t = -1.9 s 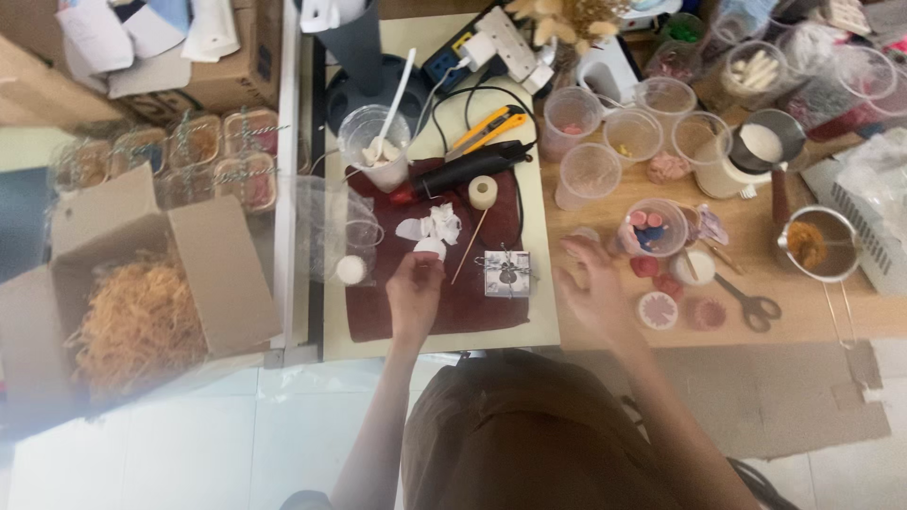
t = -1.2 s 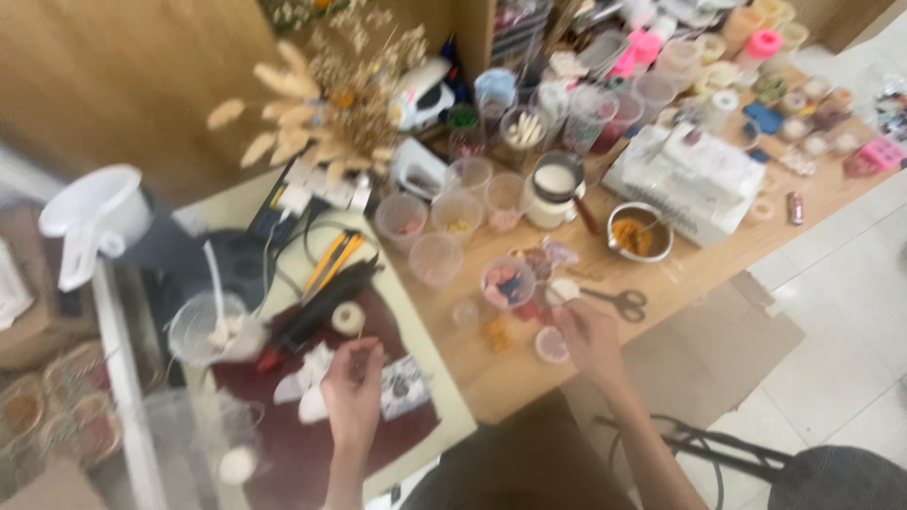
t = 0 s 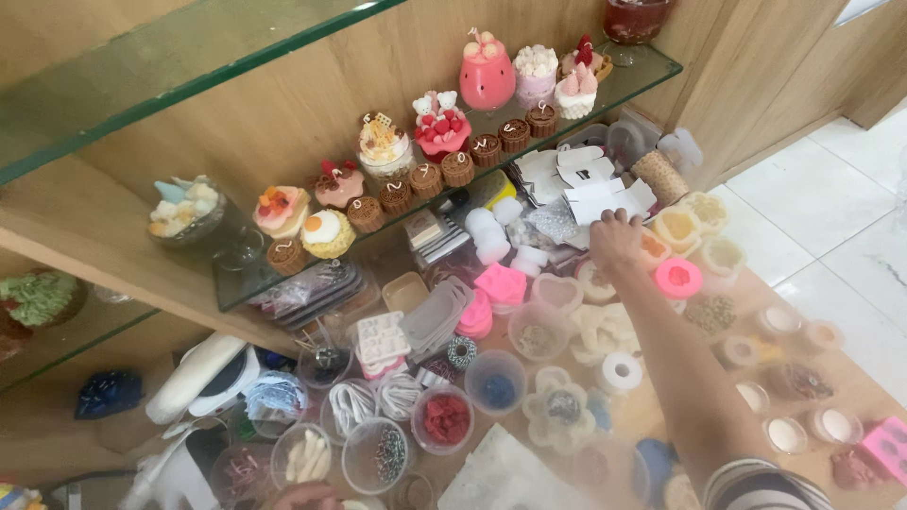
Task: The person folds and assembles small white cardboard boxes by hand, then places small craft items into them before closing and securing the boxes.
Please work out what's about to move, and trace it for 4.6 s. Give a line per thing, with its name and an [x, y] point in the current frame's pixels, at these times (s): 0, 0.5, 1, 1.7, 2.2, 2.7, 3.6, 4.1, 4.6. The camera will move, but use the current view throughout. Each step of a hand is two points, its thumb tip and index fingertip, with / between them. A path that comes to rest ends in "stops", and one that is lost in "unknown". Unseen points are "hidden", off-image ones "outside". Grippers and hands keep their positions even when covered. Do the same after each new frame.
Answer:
white cardboard box with window lid: [607, 200] [596, 200] [506, 330] outside outside outside outside outside outside
left hand: [333, 480]/[324, 471] [364, 481]/[362, 476] [423, 487]/[415, 421] outside outside outside outside outside outside
right hand: [600, 239]/[599, 235] [584, 220]/[592, 224] [523, 384]/[532, 382] outside outside outside outside outside outside

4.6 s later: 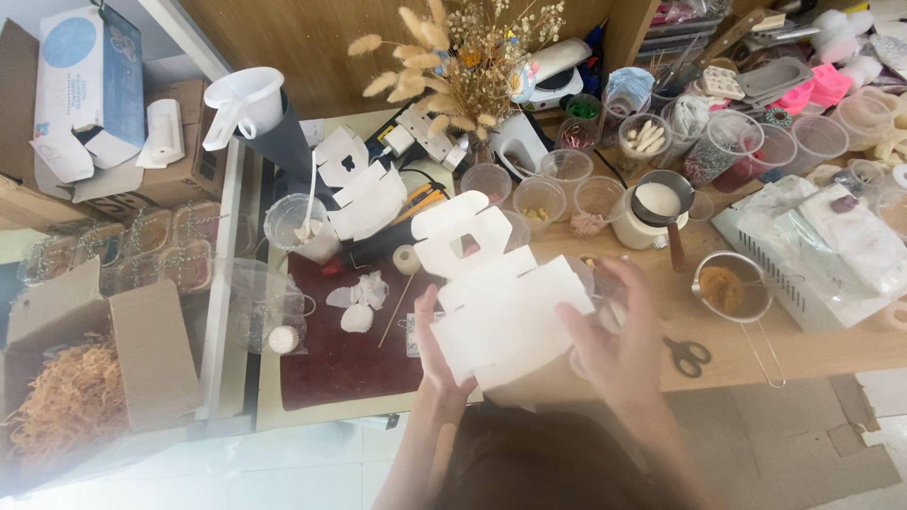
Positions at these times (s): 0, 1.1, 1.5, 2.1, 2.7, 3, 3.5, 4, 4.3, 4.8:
white cardboard box with window lid: [499, 295] [510, 325] [513, 321] [550, 326] [601, 341] [585, 344] [557, 337] [506, 307] [508, 306] [560, 306]
left hand: [434, 292]/[478, 262] [535, 324]/[539, 301] [527, 308]/[532, 289] [578, 322]/[571, 300] [639, 354]/[637, 343] [618, 355]/[612, 329] [584, 346]/[579, 314] [524, 301]/[518, 272] [529, 293]/[511, 264] [567, 354]/[567, 277]
right hand: [568, 313]/[598, 270] [576, 327]/[570, 303] [589, 341]/[592, 292] [627, 338]/[614, 317] [668, 365]/[665, 345] [638, 349]/[641, 337] [611, 349]/[598, 318] [595, 348]/[593, 309] [583, 394]/[573, 332] [621, 339]/[626, 328]

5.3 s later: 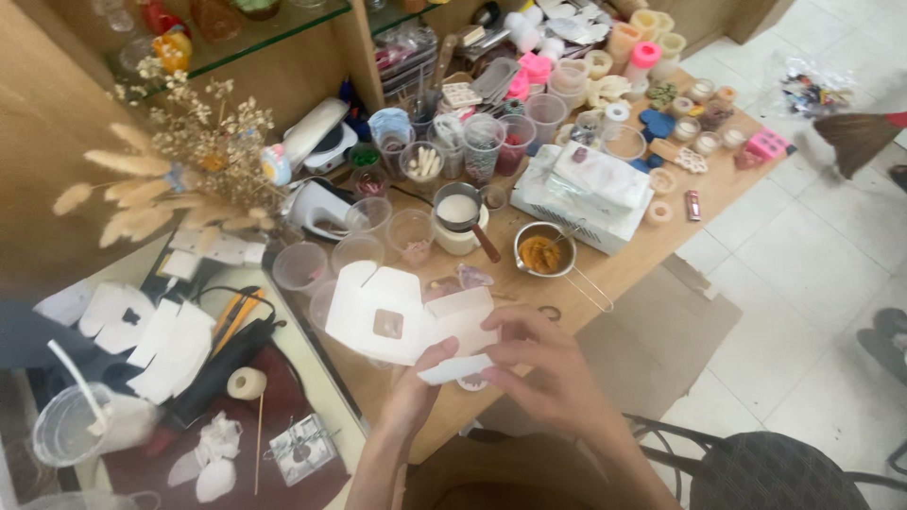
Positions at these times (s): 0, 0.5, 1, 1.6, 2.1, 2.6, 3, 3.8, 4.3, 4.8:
white cardboard box with window lid: [414, 323] [410, 320] [367, 343] [416, 339] [428, 301] [393, 349] [352, 405] outside outside outside
small white paper liner: [186, 469] [186, 469] [186, 469] [186, 469] [186, 469] [186, 469] [186, 469] [186, 469] [186, 469] [177, 495]
left hand: [447, 348]/[437, 310] [446, 350]/[433, 321] [415, 350]/[407, 327] [451, 378]/[408, 319] [455, 330]/[457, 311] [399, 377]/[387, 339] [365, 434]/[339, 388] outside outside outside
right hand: [485, 384]/[476, 356] [474, 347]/[476, 308] [434, 376]/[424, 357] [448, 404]/[428, 368] [451, 364]/[433, 345] [428, 365]/[426, 336] [383, 400]/[379, 377] [375, 483]/[372, 466] [343, 465]/[353, 455] [227, 502]/[204, 503]

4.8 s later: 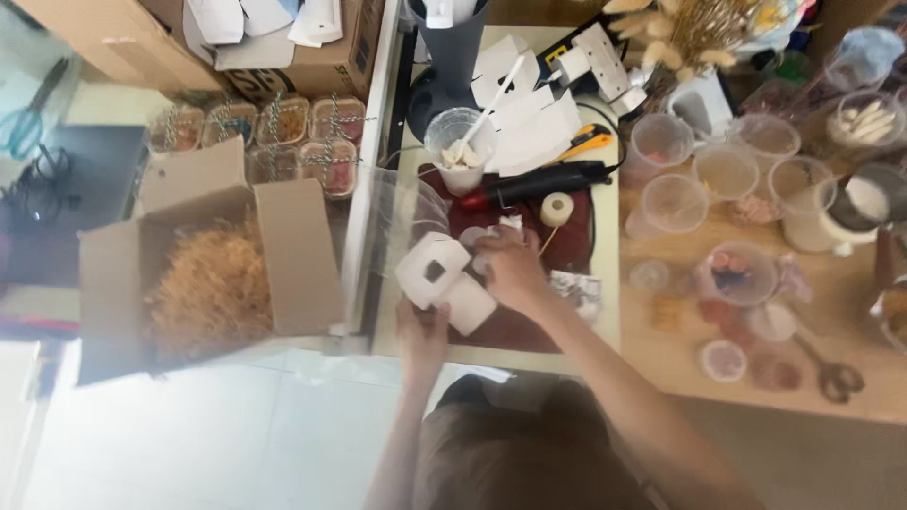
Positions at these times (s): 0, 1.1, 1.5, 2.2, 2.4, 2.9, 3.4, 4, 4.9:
white cardboard box with window lid: [445, 280] [450, 276] [450, 276] [450, 276] [450, 276] [450, 276] [443, 270] [456, 268] [468, 264]
small white paper liner: [475, 238] [619, 301] [653, 310] [637, 312] [600, 315] [513, 318] [462, 289] [472, 284] [485, 278]
small blue wax piece: [728, 279] [728, 279] [719, 281] [627, 304] [590, 312] [519, 319] [468, 284] [482, 280] [486, 274]
left hand: [444, 301]/[420, 285] [606, 281]/[622, 271] [637, 290]/[649, 283] [608, 279]/[629, 265] [573, 290]/[586, 272] [507, 316]/[503, 288] [452, 306]/[431, 301] [471, 311]/[448, 293] [615, 300]/[606, 291]
right hand: [495, 272]/[479, 258] [802, 301]/[797, 283] [745, 281]/[741, 280] [657, 315]/[662, 304] [611, 332]/[602, 289] [519, 335]/[507, 299] [464, 293]/[459, 270] [487, 291]/[490, 264] [714, 273]/[716, 268]

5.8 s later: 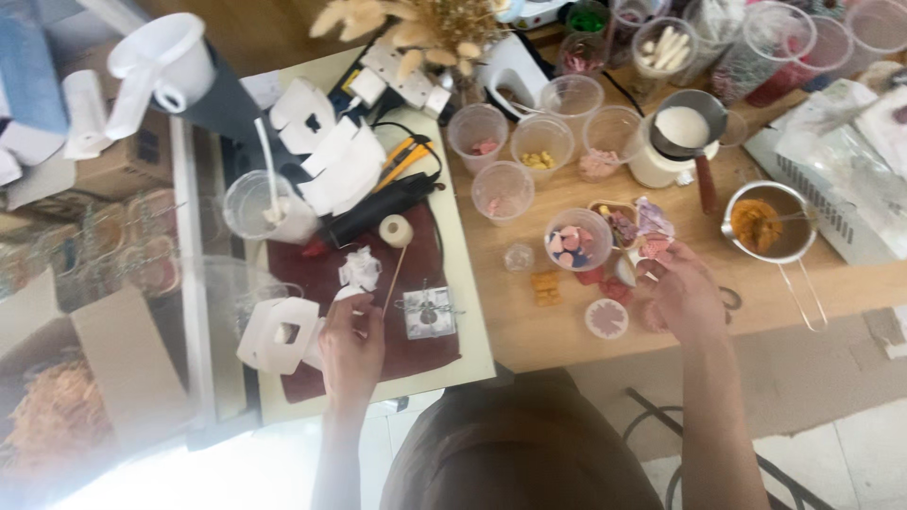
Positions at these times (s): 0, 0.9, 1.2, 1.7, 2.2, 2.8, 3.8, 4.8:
white cardboard box with window lid: [286, 336] [286, 336] [286, 336] [286, 336] [286, 336] [286, 336] [290, 334] [312, 346]
small pink wax piece: [653, 248] [589, 252] [590, 252] [530, 260] [461, 297] [431, 335] hidden hidden
small white paper liner: [350, 296] [362, 295] [364, 293] [347, 286] [456, 297] [436, 333] hidden hidden
left hand: [374, 310]/[370, 300] [353, 293]/[351, 276] [348, 289]/[353, 284] [342, 282]/[339, 286] [429, 287]/[442, 281] [432, 329]/[439, 314] [337, 344]/[336, 327] [562, 260]/[565, 250]
right hand: [665, 256]/[659, 245] [596, 261]/[586, 252] [597, 261]/[586, 251] [531, 269]/[524, 249] [459, 312]/[460, 283] [428, 372]/[426, 300] [358, 356]/[358, 351] [613, 330]/[618, 325]

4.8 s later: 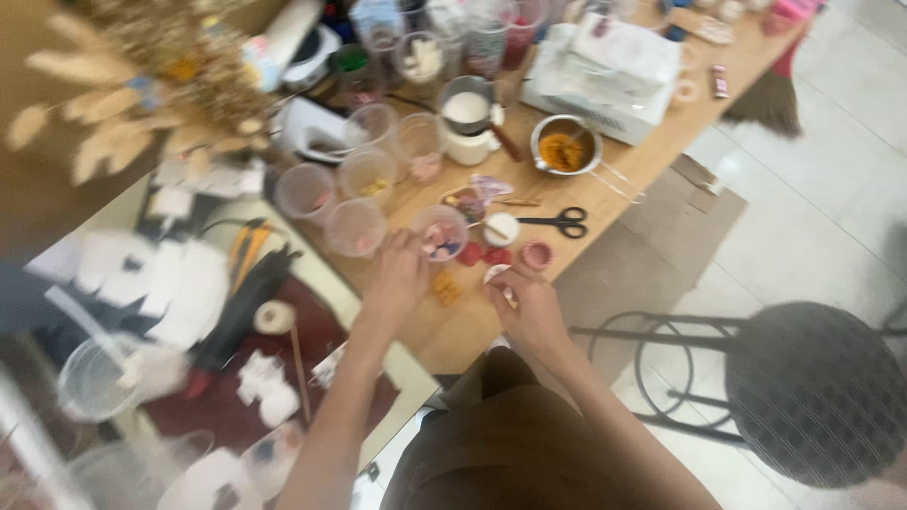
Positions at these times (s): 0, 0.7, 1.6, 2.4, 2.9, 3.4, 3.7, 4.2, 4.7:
small pink and white wax piece: hidden hidden [400, 271] [362, 301] [408, 294] [371, 315] [282, 401] [269, 444] [287, 415]
small white paper liner: [279, 405] [279, 405] [279, 405] [285, 401] [300, 387] [281, 379] [308, 386] [305, 416] [317, 389]
left hand: [424, 259]/[423, 250] [441, 242]/[441, 238] [377, 283]/[359, 264] [285, 424]/[287, 421] [280, 394]/[268, 386] [256, 395]/[268, 398] [287, 417]/[301, 395] [269, 451]/[282, 432] [244, 481]/[243, 465]
right hand: [491, 291]/[492, 285] [553, 253]/[552, 248] [405, 286]/[392, 266] [362, 310]/[356, 303] [407, 301]/[400, 293] [371, 326]/[365, 311] [290, 418]/[276, 410] [288, 484]/[227, 431] [301, 433]/[272, 408]

